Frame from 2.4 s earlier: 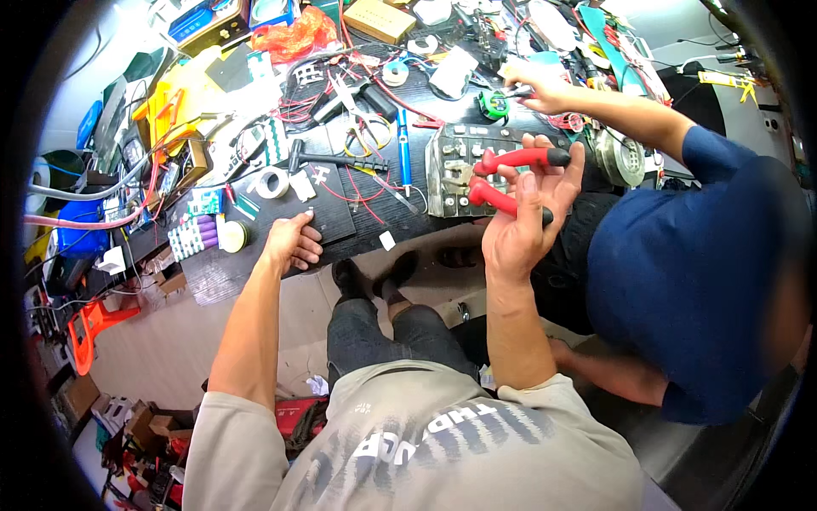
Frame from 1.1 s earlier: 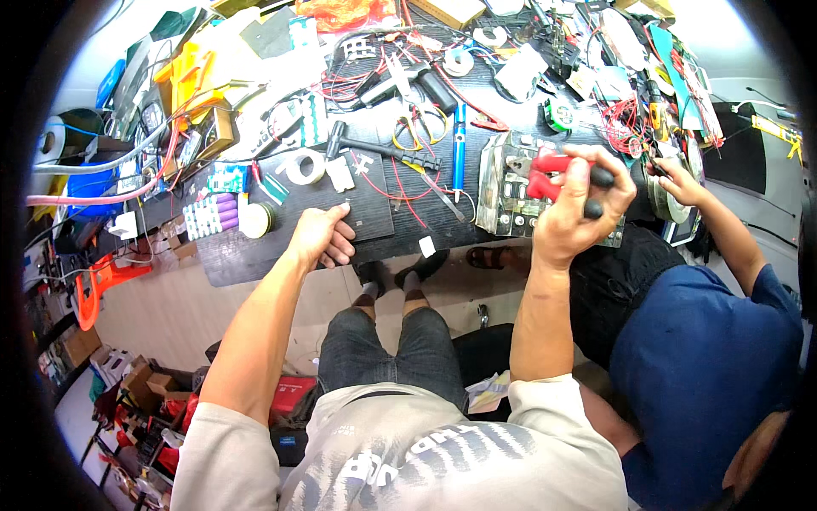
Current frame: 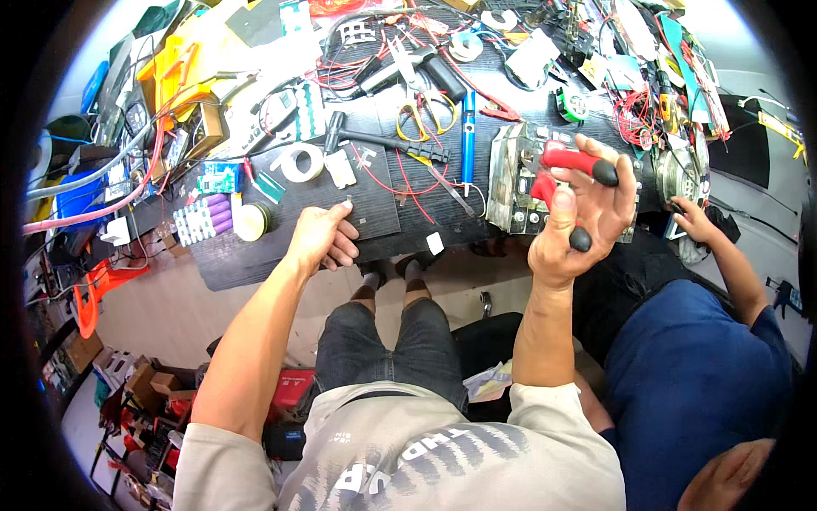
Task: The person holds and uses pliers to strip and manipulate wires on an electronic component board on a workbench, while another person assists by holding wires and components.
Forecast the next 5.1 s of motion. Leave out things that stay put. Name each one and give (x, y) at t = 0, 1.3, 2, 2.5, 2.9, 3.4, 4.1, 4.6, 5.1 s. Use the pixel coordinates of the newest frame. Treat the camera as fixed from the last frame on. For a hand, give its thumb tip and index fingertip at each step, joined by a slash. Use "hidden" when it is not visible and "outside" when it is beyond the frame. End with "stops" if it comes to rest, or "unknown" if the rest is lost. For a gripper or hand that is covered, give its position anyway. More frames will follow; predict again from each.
red-handled pliers: (559, 179) (577, 151) (581, 141) (576, 124) (578, 139) (600, 172) (564, 116) (571, 157) (572, 160)
right hand: (563, 184)/(627, 155) (615, 141)/(639, 93) (632, 101)/(636, 81) (607, 67)/(616, 56) (607, 87)/(618, 80) (652, 149)/(659, 104) (581, 66)/(588, 40) (597, 154)/(602, 125) (603, 172)/(637, 90)

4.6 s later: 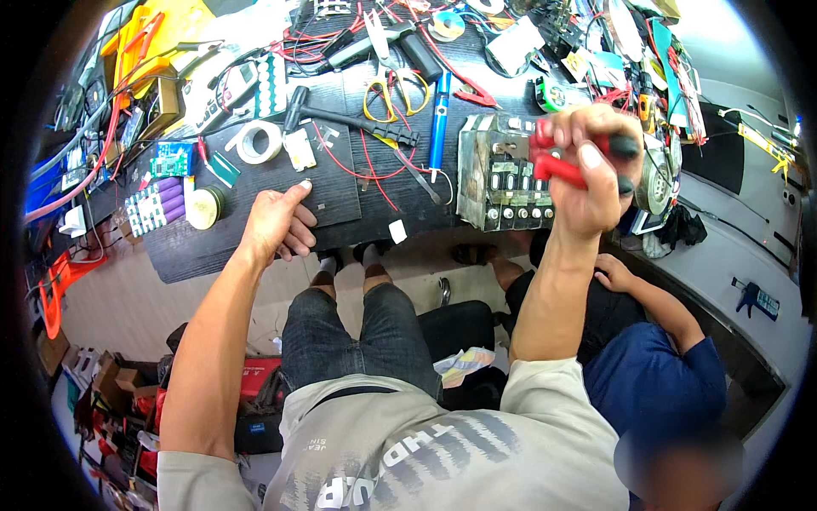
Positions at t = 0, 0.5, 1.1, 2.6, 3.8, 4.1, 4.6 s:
red-handled pliers: (559, 151) (559, 154) (554, 169) (559, 146) (585, 150) (583, 146) (580, 133)
right hand: (588, 150)/(596, 121) (593, 170)/(635, 90) (573, 210)/(648, 140) (603, 137)/(612, 76) (570, 123)/(600, 87) (568, 125)/(607, 81) (563, 128)/(607, 72)

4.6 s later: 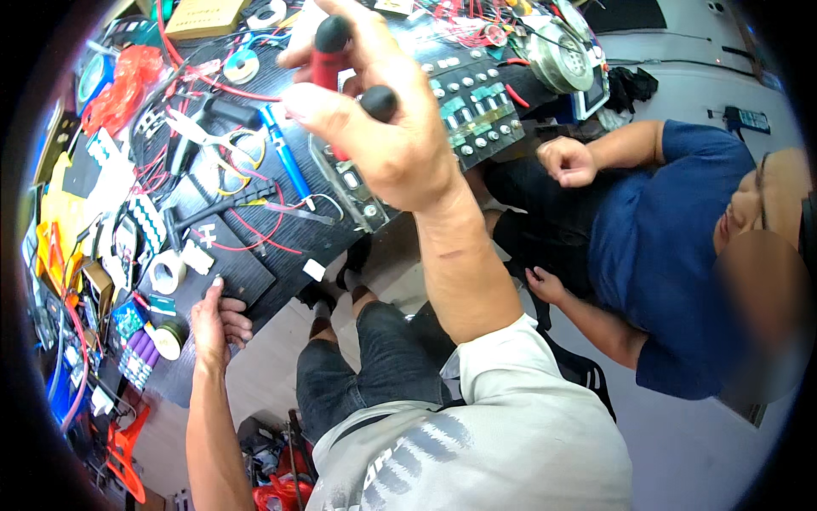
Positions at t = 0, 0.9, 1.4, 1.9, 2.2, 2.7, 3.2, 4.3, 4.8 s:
red-handled pliers: (336, 92) (322, 122) (280, 140) (398, 126) (404, 110) (366, 126) (316, 143) (383, 174) (395, 158)
right hand: (292, 113)/outside (299, 107)/(316, 11) (261, 163)/(250, 118) (511, 83)/(476, 70) (503, 51)/(459, 26) (409, 90)/(419, 2) (320, 146)/(324, 60) (497, 204)/(461, 164) (562, 110)/(513, 91)

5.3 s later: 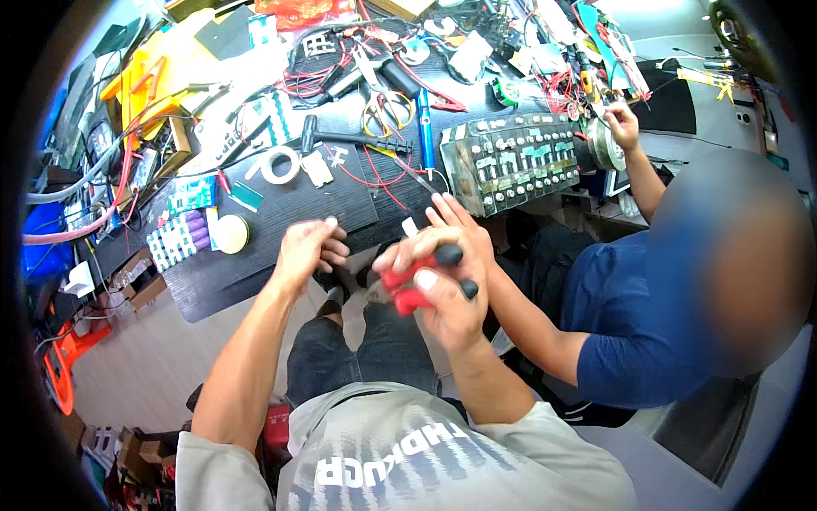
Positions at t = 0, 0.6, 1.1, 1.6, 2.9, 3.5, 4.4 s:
red-handled pliers: (411, 284) (373, 380) (408, 363) (521, 300) (531, 131) (541, 128) (528, 132)
left hand: (333, 219)/(341, 238) (360, 321)/(373, 319) (325, 281)/(332, 275) (357, 285)/(357, 278) (362, 245)/(381, 199) stops
right hand: (422, 273)/(419, 252) (384, 403)/(374, 345) (421, 395)/(445, 309) (540, 335)/(596, 249) (552, 146)/(569, 85) (566, 139)/(585, 75) (541, 130)/(543, 83)

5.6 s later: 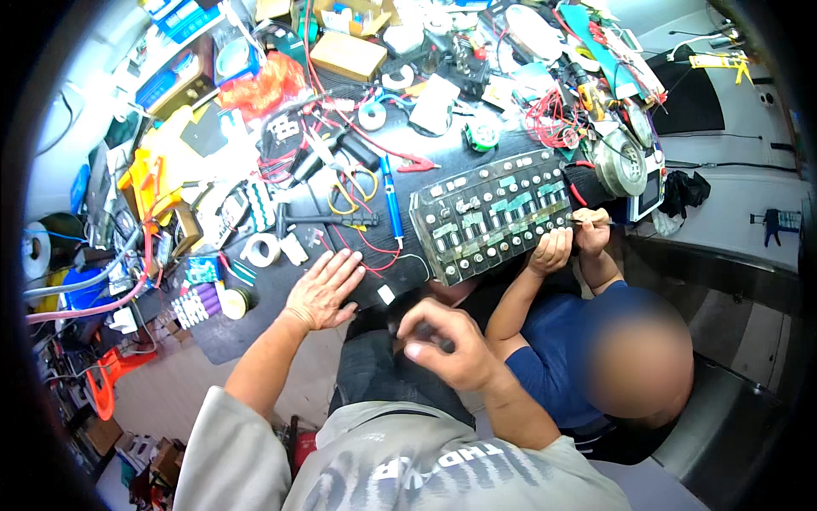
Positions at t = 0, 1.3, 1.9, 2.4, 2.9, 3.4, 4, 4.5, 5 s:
red-handled pliers: (425, 335) (478, 463) (477, 443) (466, 448) (457, 449) (461, 448) (480, 426) stops
silver-white rectangular circuit module: (434, 105) (434, 105) (442, 111) (440, 123) (442, 123) (438, 110) (451, 108) stops
left hand: (351, 309)/(362, 268) (386, 97)/(388, 90) (427, 86)/(438, 87) (456, 97)/(454, 105) (452, 99)/(451, 107) (423, 85)/(429, 84) (418, 194)/(431, 202) (418, 244)/(434, 254) (426, 234)/(443, 250)
right hand: (414, 346)/(413, 334) (469, 457)/(473, 453) (467, 438)/(473, 431) (455, 444)/(461, 438) (449, 444)/(456, 438) (450, 444)/(458, 437) (469, 423)/(477, 414) (466, 424)/(472, 413) (474, 422)/(480, 411)

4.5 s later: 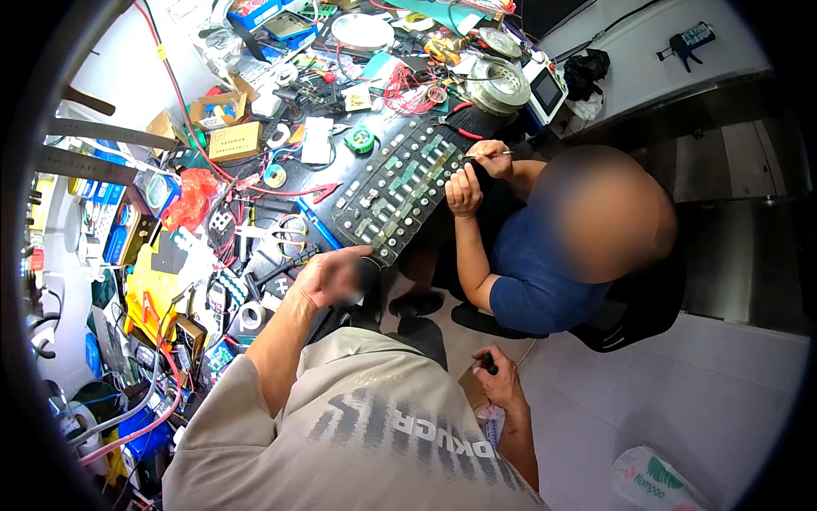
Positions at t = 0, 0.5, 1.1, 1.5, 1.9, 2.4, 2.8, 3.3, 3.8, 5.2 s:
red-handled pliers: (486, 364) (489, 364) (485, 365) (479, 365) (473, 367) (471, 365) (473, 364) (468, 364) (471, 352) (476, 373)
left hand: (350, 249)/(370, 250) (351, 239)/(374, 243) (348, 240)/(370, 248) (344, 238)/(366, 250) (346, 237)/(367, 250) (345, 236)/(366, 249) (343, 238)/(364, 250) (346, 241)/(365, 258) (262, 211)/(280, 213) (323, 153)/(310, 135)
right hand: (478, 369)/(479, 358) (483, 364)/(483, 352) (476, 367)/(478, 356) (469, 368)/(471, 357) (463, 369)/(467, 356) (462, 369)/(466, 354) (462, 369)/(466, 355) (458, 367)/(462, 354) (462, 358)/(465, 343) (471, 376)/(472, 364)

